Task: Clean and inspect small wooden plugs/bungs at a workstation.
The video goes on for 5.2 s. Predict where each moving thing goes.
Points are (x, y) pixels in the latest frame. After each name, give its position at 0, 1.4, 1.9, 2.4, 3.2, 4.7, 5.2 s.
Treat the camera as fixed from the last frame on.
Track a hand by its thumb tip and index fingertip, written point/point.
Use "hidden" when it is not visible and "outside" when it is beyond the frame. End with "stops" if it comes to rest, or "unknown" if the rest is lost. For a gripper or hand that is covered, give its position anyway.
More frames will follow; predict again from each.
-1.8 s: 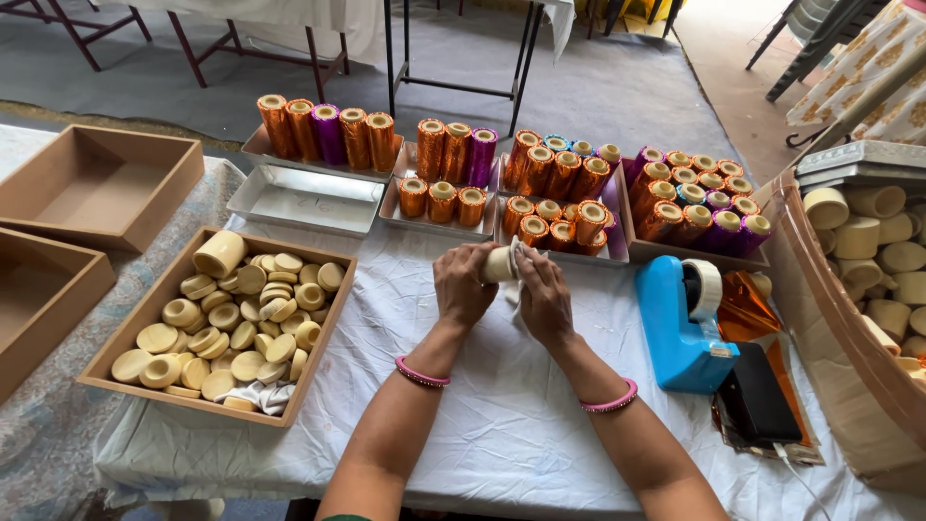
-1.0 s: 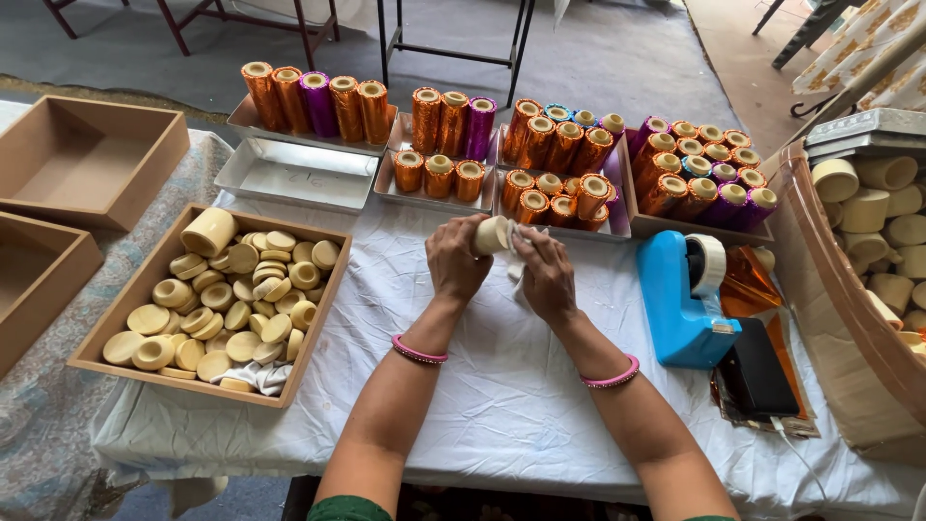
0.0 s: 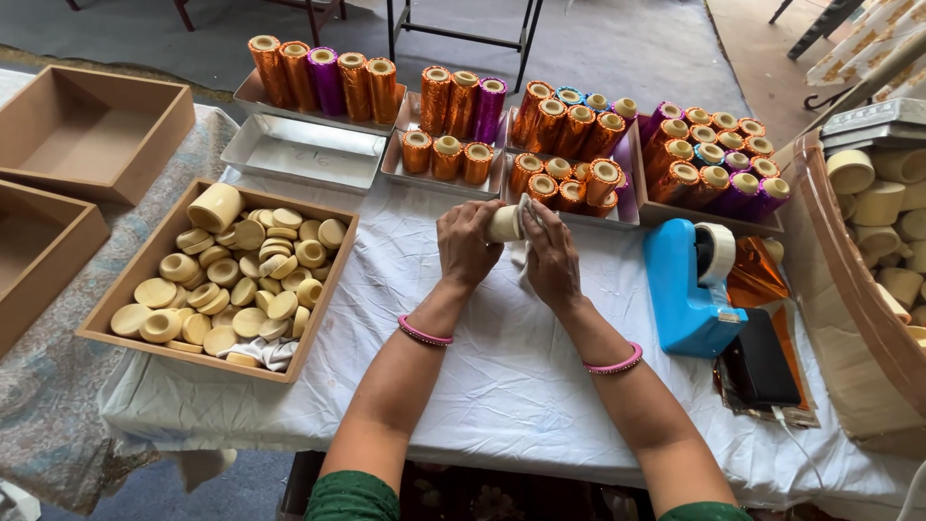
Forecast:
pale wooden cylinder: (501, 224) (500, 222) (487, 214) (501, 224) (499, 225) (489, 208) (503, 215)
small white wiping cloth: (522, 242) (525, 247) (518, 244) (524, 243) (514, 251) (497, 246) (508, 242)
left hand: (499, 234)/(501, 204) (497, 234)/(498, 203) (489, 232)/(484, 196) (495, 236)/(500, 202) (499, 235)/(501, 205) (472, 197)/(493, 197) (481, 204)/(499, 203)
right hand: (532, 236)/(523, 209) (539, 235)/(528, 210) (531, 241)/(518, 222) (534, 240)/(529, 205) (524, 246)/(518, 220) (485, 277)/(482, 245) (500, 257)/(492, 240)

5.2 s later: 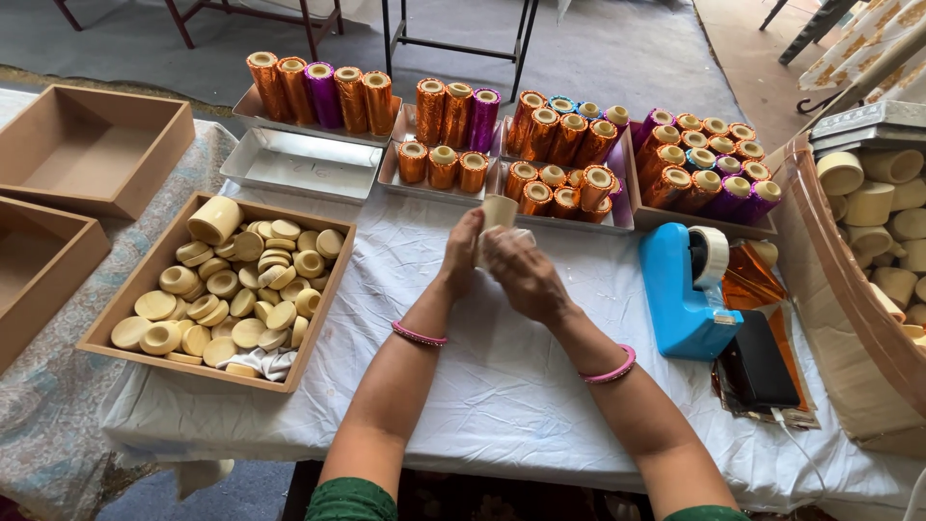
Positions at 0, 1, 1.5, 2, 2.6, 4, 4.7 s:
pale wooden cylinder: (498, 220) (492, 245) (490, 222) (490, 224) (474, 221) (490, 234) (490, 233)
small white wiping cloth: (502, 246) (504, 219) (508, 265) (511, 269) (500, 252) (513, 222) (526, 216)
left hand: (475, 210)/(493, 209) (487, 217)/(498, 211) (502, 231)/(490, 205) (507, 239)/(483, 203) (483, 213)/(467, 199) (478, 216)/(487, 196) (480, 219)/(487, 198)
right hand: (495, 262)/(486, 245) (506, 253)/(505, 221) (546, 239)/(551, 198) (575, 216)/(562, 196) (506, 253)/(502, 234) (517, 240)/(513, 215) (524, 236)/(522, 209)

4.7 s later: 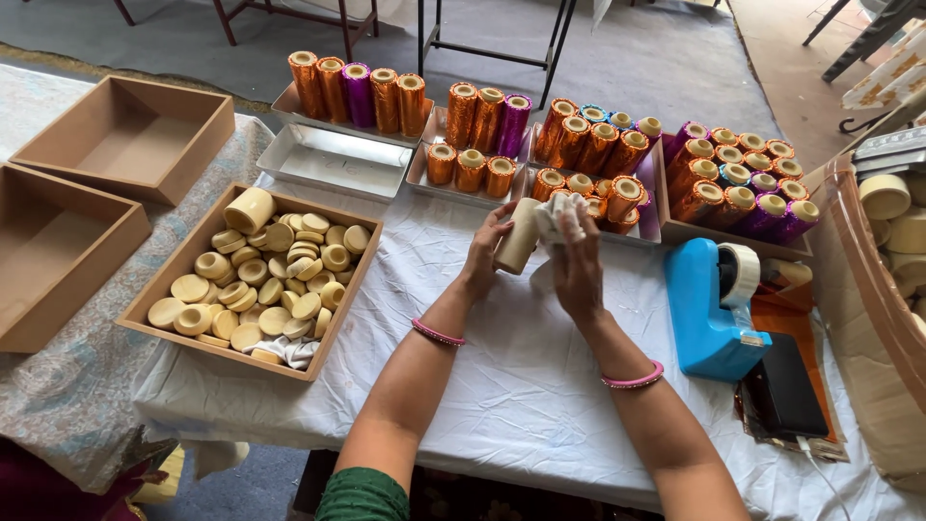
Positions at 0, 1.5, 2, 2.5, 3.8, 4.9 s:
small white wiping cloth: (557, 221) (549, 231) (547, 234) (549, 234) (524, 253) (524, 252)
left hand: (510, 223)/(517, 202) (522, 228)/(530, 217) (527, 231)/(535, 216) (519, 226)/(531, 224) (513, 222)/(518, 214) (504, 221)/(514, 212)
right hand: (554, 242)/(553, 214) (548, 250)/(541, 237) (553, 247)/(549, 235) (541, 254)/(536, 246) (531, 262)/(527, 249) (521, 270)/(515, 255)

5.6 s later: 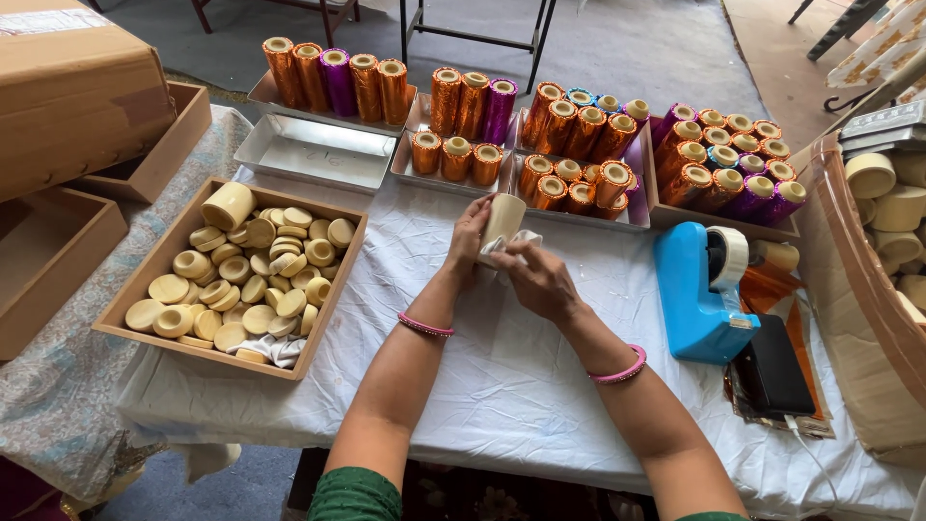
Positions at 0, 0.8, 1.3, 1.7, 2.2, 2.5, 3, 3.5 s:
pale wooden cylinder: (502, 227) (510, 243) (506, 243) (505, 233) (506, 233) (509, 249) (510, 249) (509, 239)
small white wiping cloth: (508, 246) (543, 243) (529, 232) (510, 251) (509, 255) (534, 232) (527, 229) (513, 242)
left hand: (485, 203)/(498, 194) (508, 214)/(519, 207) (506, 215)/(517, 208) (498, 211)/(507, 201) (499, 212)/(510, 200) (513, 222)/(523, 211) (512, 219)/(524, 208) (502, 212)/(514, 202)
right hand: (507, 265)/(496, 254) (538, 235)/(533, 214) (528, 244)/(518, 222) (503, 270)/(488, 258) (500, 274)/(486, 259) (535, 243)/(526, 220) (527, 248)/(520, 229) (515, 258)/(502, 243)

